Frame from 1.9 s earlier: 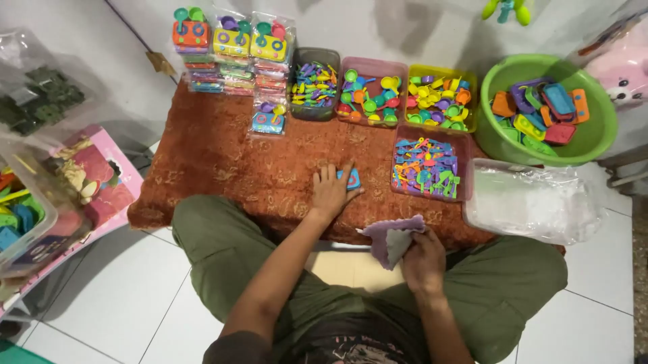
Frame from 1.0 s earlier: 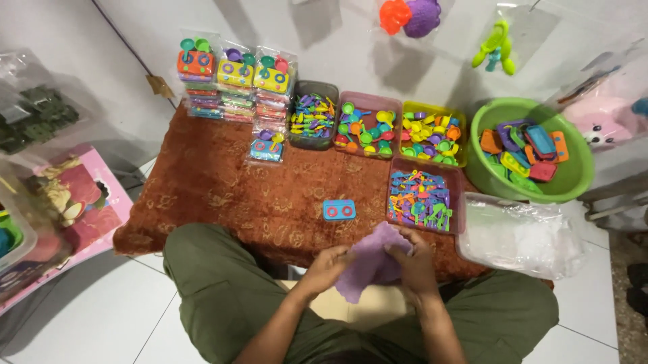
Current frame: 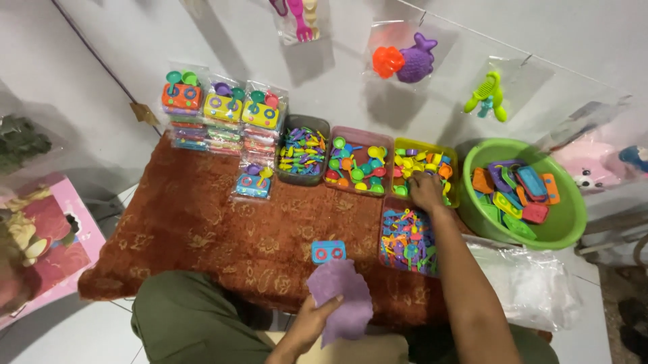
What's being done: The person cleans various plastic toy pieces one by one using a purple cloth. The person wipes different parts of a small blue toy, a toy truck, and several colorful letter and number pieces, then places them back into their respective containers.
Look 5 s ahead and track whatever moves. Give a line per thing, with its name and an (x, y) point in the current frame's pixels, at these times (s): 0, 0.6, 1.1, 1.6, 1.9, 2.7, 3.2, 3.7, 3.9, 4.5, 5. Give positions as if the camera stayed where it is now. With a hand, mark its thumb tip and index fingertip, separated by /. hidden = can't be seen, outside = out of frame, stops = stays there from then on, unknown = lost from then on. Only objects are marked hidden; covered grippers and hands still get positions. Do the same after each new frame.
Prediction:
purple and white cloth: (342, 299) (333, 296) (340, 325) (327, 324) (329, 327) (341, 333) (340, 331) (342, 328) (343, 321) (342, 318) (342, 311)
yellow toy pot: hidden (352, 252) (329, 310) (326, 324) (338, 332) (350, 336) hidden hidden hidden hidden hidden
left hand: (337, 300)/(342, 292) (314, 283)/(337, 273) (321, 305)/(325, 314) (324, 327)/(318, 360) (336, 345)/(329, 362) (329, 332)/(341, 319) (340, 320)/(338, 311) (341, 322)/(340, 312) (342, 324)/(341, 313) (339, 320)/(340, 300) (337, 314)/(340, 301)
right hand: (411, 180)/(411, 177) (355, 269)/(355, 267) (373, 315)/(358, 311) (341, 358)/(346, 356) (345, 356)/(345, 354) (357, 336)/(355, 347) (350, 339)/(344, 345) (353, 332)/(347, 342) (353, 329)/(347, 341) (350, 331)/(352, 322) (335, 340)/(341, 336)

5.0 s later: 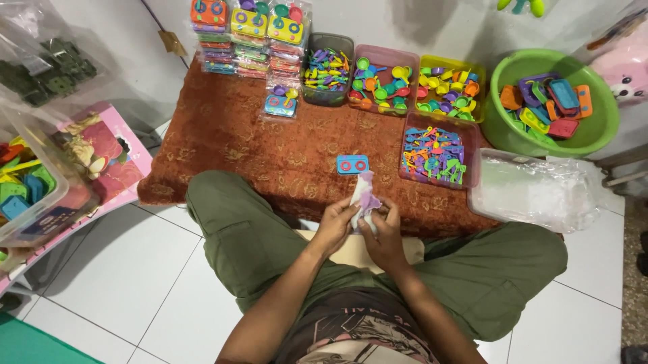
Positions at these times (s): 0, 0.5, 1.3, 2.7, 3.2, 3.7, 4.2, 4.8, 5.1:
purple and white cloth: (364, 200) (364, 201) (362, 202) (357, 207) (359, 215) (361, 219) (369, 209) stops
left hand: (360, 204)/(363, 195) (358, 202)/(363, 199) (354, 201)/(357, 193) (347, 199)/(351, 199) (346, 208)/(351, 208) (348, 207)/(353, 210) (362, 218)/(363, 209) (357, 216)/(361, 209) (364, 216)/(364, 208)
right hand: (357, 220)/(363, 220) (361, 220)/(367, 220) (357, 222)/(357, 204) (363, 223)/(361, 222) (370, 235)/(362, 224) (374, 238)/(373, 224) (381, 216)/(381, 213) (379, 218)/(386, 216) (373, 224)/(381, 224)

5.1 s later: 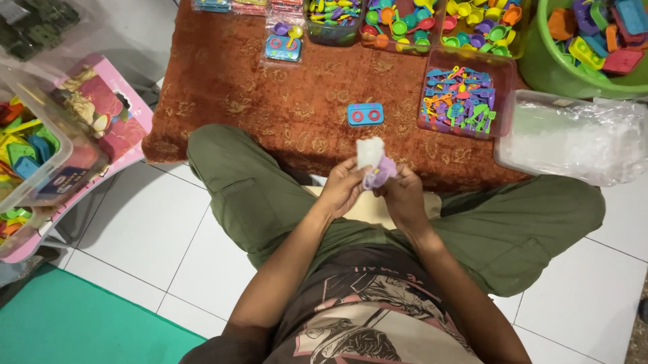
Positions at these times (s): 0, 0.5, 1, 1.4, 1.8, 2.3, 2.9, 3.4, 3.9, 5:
purple and white cloth: (375, 164) (373, 164) (371, 167) (374, 162) (374, 165) (374, 166) (379, 165) (388, 167) (380, 166) (371, 179)
yellow toy pot: (366, 170) (370, 171) (370, 171) (370, 172) (370, 172) (371, 175) (382, 168) (380, 166) (375, 172) (364, 180)
left hand: (370, 168)/(370, 159) (363, 158)/(370, 163) (375, 166)/(371, 165) (369, 165)/(374, 166) (364, 159)/(369, 166) (371, 165)/(373, 169) (370, 167)/(376, 160) (370, 167)/(365, 148) (374, 181)/(376, 164) (367, 169)/(365, 179)
right hand: (379, 176)/(389, 176) (378, 175)/(386, 176) (370, 184)/(378, 181) (377, 179)/(383, 179) (376, 179)/(383, 177) (372, 179)/(382, 174) (386, 171)/(386, 160) (386, 179)/(392, 179) (382, 185)/(383, 185) (372, 197)/(368, 199)

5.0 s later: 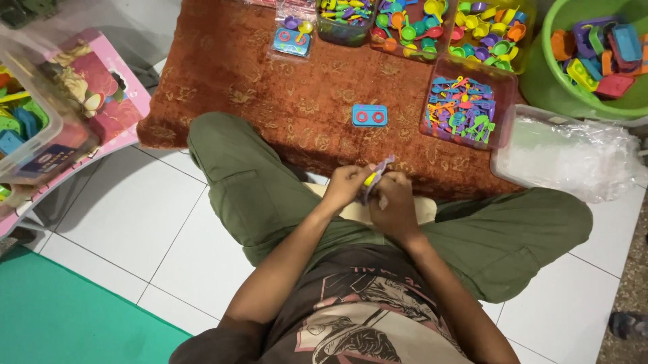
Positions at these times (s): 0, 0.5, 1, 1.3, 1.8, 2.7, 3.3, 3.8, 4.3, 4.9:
purple and white cloth: (377, 179) (391, 183) (366, 190) (372, 184) (383, 173) (385, 177) (381, 172) (382, 186) stops
yellow toy pot: (370, 179) (385, 175) (367, 175) (372, 173) (374, 160) (377, 166) (372, 167) (376, 167) hidden hidden
left hand: (372, 168)/(369, 179) (383, 182)/(389, 164) (371, 162)/(369, 183) (373, 166)/(368, 176) (375, 168)/(371, 154) (379, 178)/(381, 154) (374, 179)/(376, 158) (370, 179)/(375, 161) (373, 178)/(376, 168) (370, 188)/(383, 168)
right hand: (377, 196)/(374, 198) (393, 187)/(398, 180) (375, 197)/(371, 194) (378, 197)/(377, 188) (385, 183)/(389, 174) (390, 176)/(392, 169) (367, 189)/(376, 172) (391, 177)/(377, 183) (389, 170)/(386, 182) (388, 172)/(385, 179)

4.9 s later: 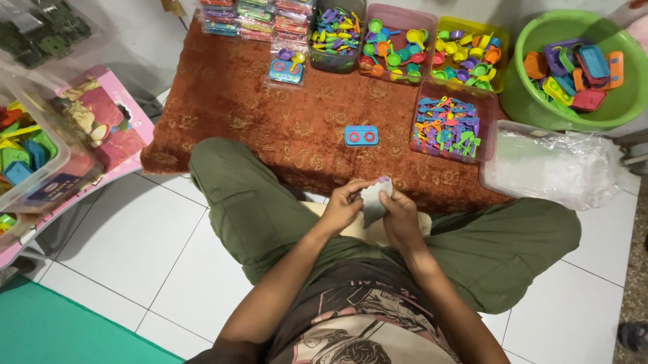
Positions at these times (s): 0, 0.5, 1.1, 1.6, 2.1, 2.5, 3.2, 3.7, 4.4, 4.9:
purple and white cloth: (376, 199) (377, 198) (378, 206) (377, 200) (377, 205) (373, 198) (375, 191) (373, 187) (382, 180) (390, 185)
yellow toy pot: hidden (371, 183) (372, 188) (371, 187) (369, 187) (367, 186) (364, 184) (369, 183) (377, 185) (362, 118)
left hand: (364, 205)/(376, 185) (371, 194)/(370, 177) (371, 204)/(375, 183) (369, 210)/(374, 189) (369, 213)/(379, 190) (363, 204)/(369, 179) (367, 195)/(368, 175) (372, 198)/(375, 192) (377, 198)/(381, 192) (368, 126)/(365, 121)
right hand: (380, 188)/(378, 195) (386, 189)/(378, 194) (372, 194)/(376, 198) (375, 190)/(377, 201) (379, 185)/(379, 197) (377, 191)/(373, 197) (379, 192)/(375, 196) (388, 188)/(379, 191) (397, 178)/(380, 190) (408, 182)/(402, 187)

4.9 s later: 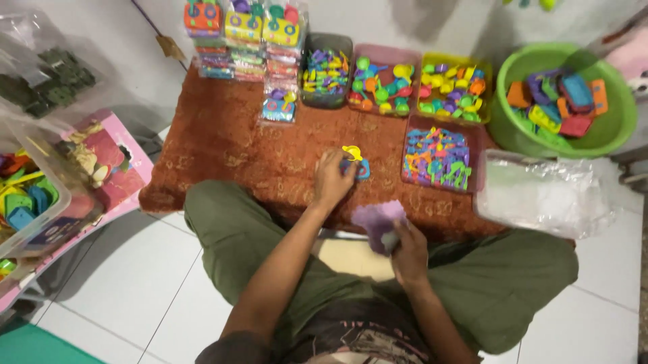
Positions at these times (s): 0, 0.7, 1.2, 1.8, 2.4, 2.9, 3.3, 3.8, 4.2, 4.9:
purple and white cloth: (380, 223) (370, 181) (338, 157) (348, 173) (354, 213) (365, 231) (363, 244) (364, 235) stops
green toy frying pan: hidden hidden hidden (367, 122) (357, 200) (349, 230) (364, 234) hidden hidden hidden
left hand: (356, 164)/(353, 160) (331, 155)/(366, 170) (338, 151)/(334, 149) (332, 155)/(336, 156) (354, 196)/(352, 199) (365, 233)/(361, 232) (341, 227)/(352, 229) (352, 240)/(355, 230) (351, 235)/(352, 228) (354, 235)/(352, 225)
right hand: (398, 219)/(392, 225) (395, 176)/(395, 163) (374, 94)/(370, 95) (366, 130)/(374, 132) (395, 204)/(398, 196) (371, 239)/(378, 220) (374, 231)/(380, 235) (373, 236)/(380, 247) (367, 237)/(373, 248) (373, 236)/(375, 247)

